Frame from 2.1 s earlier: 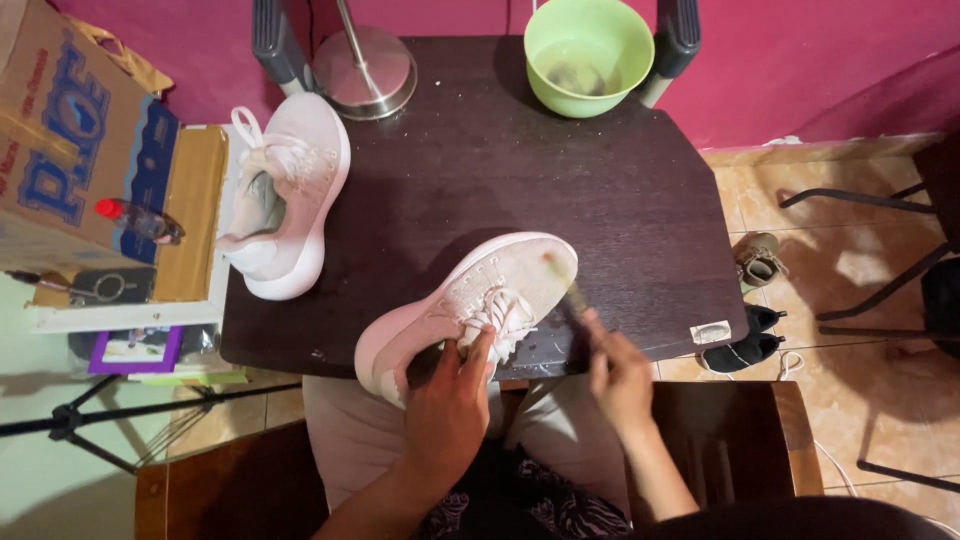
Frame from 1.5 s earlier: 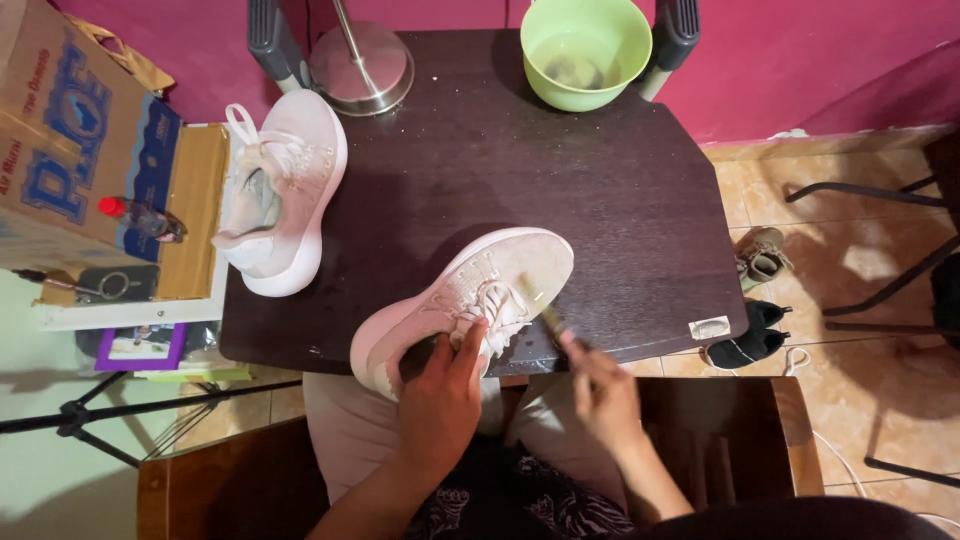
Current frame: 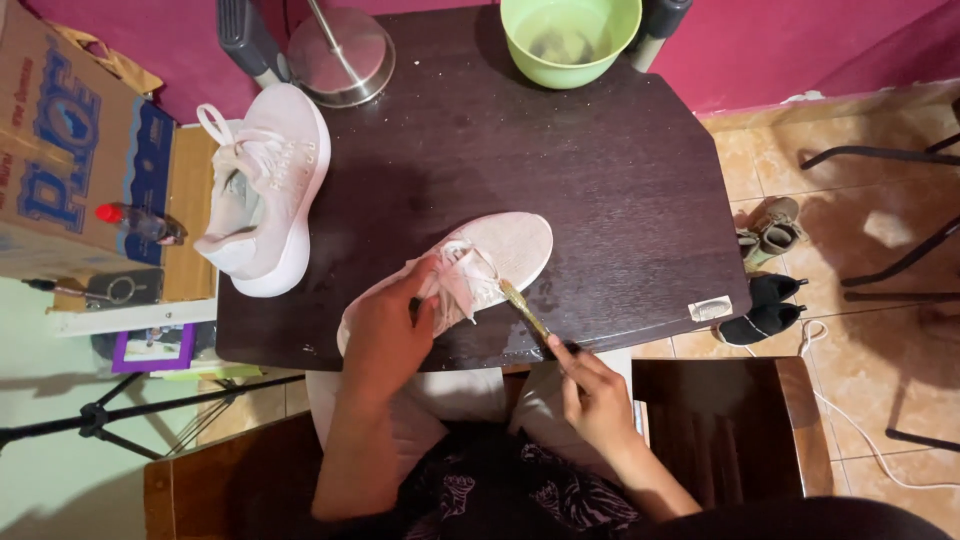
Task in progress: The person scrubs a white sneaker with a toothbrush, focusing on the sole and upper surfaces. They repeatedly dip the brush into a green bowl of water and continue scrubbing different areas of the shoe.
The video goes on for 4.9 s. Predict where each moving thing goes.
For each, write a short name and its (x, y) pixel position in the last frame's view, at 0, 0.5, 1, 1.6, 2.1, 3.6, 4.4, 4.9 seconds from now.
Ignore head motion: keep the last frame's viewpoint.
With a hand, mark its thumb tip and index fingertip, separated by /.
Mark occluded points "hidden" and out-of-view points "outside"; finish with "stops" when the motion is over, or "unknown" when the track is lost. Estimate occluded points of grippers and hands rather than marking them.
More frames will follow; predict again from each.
pale pink-white sneaker: (450, 282) (441, 272) (431, 265) (441, 269) (454, 282) (454, 297) (456, 286) (453, 279)
yellowish toothbrush: (531, 318) (516, 304) (521, 277) (557, 247) (530, 279) (570, 271) (558, 279) (561, 276)
left hand: (434, 307)/(434, 264) (397, 266)/(407, 224) (383, 250)/(396, 211) (392, 257)/(405, 215) (447, 320)/(451, 288) (474, 354)/(467, 318) (455, 319)/(442, 283) (443, 303)/(434, 263)
right hand: (571, 374)/(552, 347) (562, 353)/(541, 329) (566, 318)/(543, 297) (584, 303)/(568, 269) (559, 338)/(542, 305) (594, 337)/(588, 300) (585, 336)/(569, 301) (579, 334)/(565, 293)

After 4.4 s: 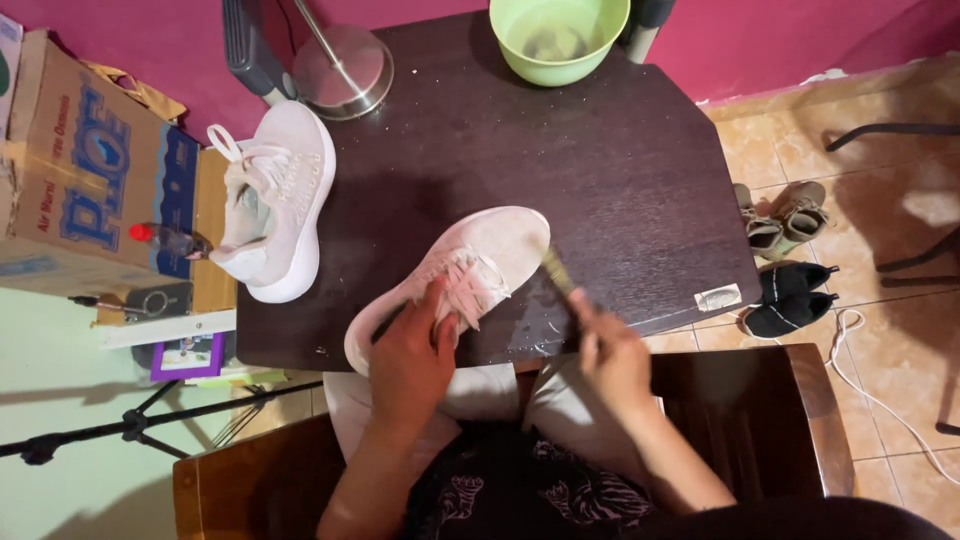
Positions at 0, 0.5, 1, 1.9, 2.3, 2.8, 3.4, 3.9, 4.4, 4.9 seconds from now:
pale pink-white sneaker: (453, 285) (451, 278) (449, 282) (441, 311) (438, 310) (440, 308) (422, 295) stops
yellowish toothbrush: (558, 274) (560, 271) (570, 265) (521, 258) (519, 265) (544, 266) (543, 292) (533, 278) (526, 267) (549, 262)
left hand: (453, 317)/(439, 283) (442, 303)/(431, 264) (410, 344)/(380, 307) (439, 375)/(362, 363) (437, 374)/(364, 372) (438, 372)/(361, 367) (385, 324)/(320, 293) (376, 313)/(311, 281) stops
right hand: (588, 331)/(569, 296) (580, 328)/(564, 289) (589, 324)/(579, 289) (554, 315)/(536, 283) (556, 316)/(530, 286) (582, 325)/(561, 296) (579, 352)/(559, 322) (566, 330)/(549, 301) (560, 325)/(543, 293) (580, 321)/(563, 287)

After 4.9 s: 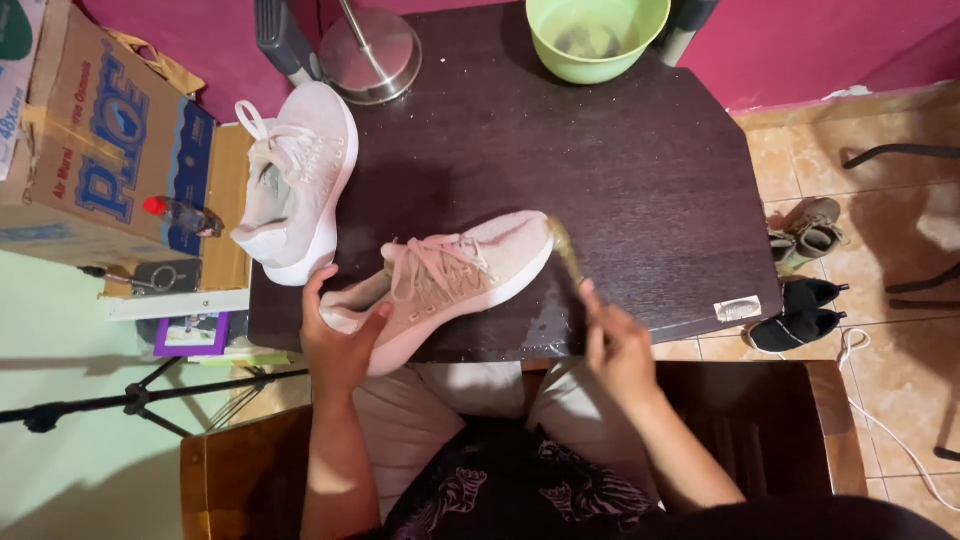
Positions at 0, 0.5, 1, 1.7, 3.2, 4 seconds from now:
pale pink-white sneaker: (435, 287) (435, 286) (435, 286) (435, 285) (457, 301) (463, 315)
yellowish toothbrush: (570, 261) (549, 282) (543, 292) (533, 297) (551, 245) (515, 281)
left hand: (392, 300)/(333, 266) (389, 296)/(334, 260) (390, 297)/(336, 260) (386, 294)/(334, 258) (448, 364)/(402, 373) (462, 385)/(428, 397)
right hand: (597, 323)/(582, 288) (583, 330)/(563, 304) (581, 336)/(559, 319) (572, 341)/(549, 322) (584, 304)/(570, 265) (568, 325)/(534, 303)

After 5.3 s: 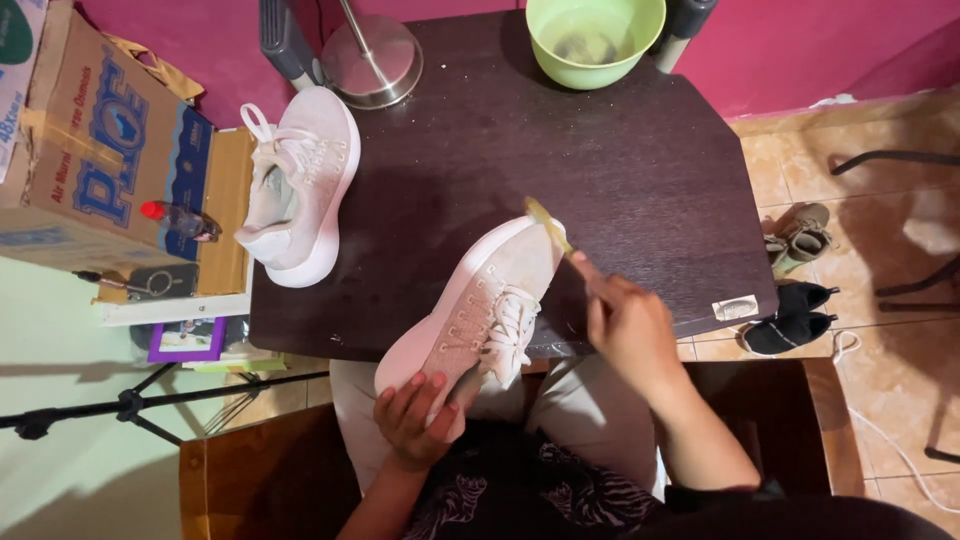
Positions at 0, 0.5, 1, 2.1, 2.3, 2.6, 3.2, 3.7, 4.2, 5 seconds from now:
pale pink-white sneaker: (474, 322) (476, 327) (475, 325) (470, 318) (469, 318) (469, 313) (468, 306) (470, 301) (468, 297) (467, 289)
yellowish toothbrush: (559, 240) (562, 244) (551, 252) (555, 262) (538, 278) (569, 251) (541, 275) (556, 273) (562, 270) (556, 286)
left hand: (453, 406)/(451, 408) (459, 405)/(454, 411) (457, 407)/(456, 409) (465, 392)/(441, 406) (468, 388)/(441, 406) (467, 384)/(435, 397) (457, 374)/(415, 377) (452, 368)/(406, 368) (445, 361)/(398, 357) (444, 343)/(388, 325)
right hand: (600, 297)/(579, 254) (599, 300)/(577, 261) (592, 312)/(573, 269) (593, 306)/(577, 276) (578, 319)/(559, 293) (599, 303)/(592, 269) (584, 318)/(566, 286) (596, 322)/(579, 290) (599, 318)/(580, 296) (584, 347)/(563, 308)

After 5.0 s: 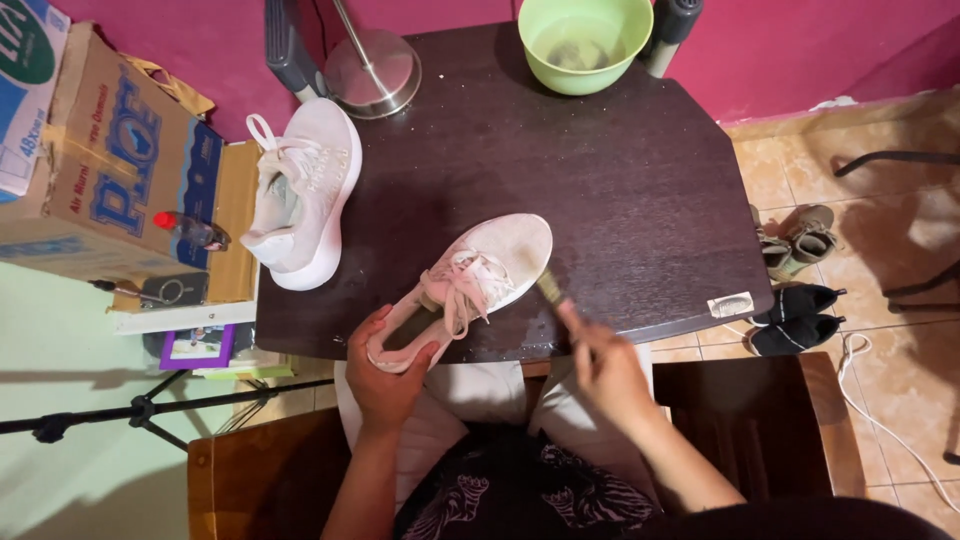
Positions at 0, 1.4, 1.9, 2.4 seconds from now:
pale pink-white sneaker: (461, 289) (501, 254) (487, 256) (493, 253)
yellowish toothbrush: (547, 285) (494, 324) stops
left hand: (439, 342)/(384, 325) (422, 306)/(419, 263) stops
right hand: (576, 345)/(554, 307) (534, 371)/(512, 342) (523, 373)/(501, 337) (524, 366)/(509, 333)

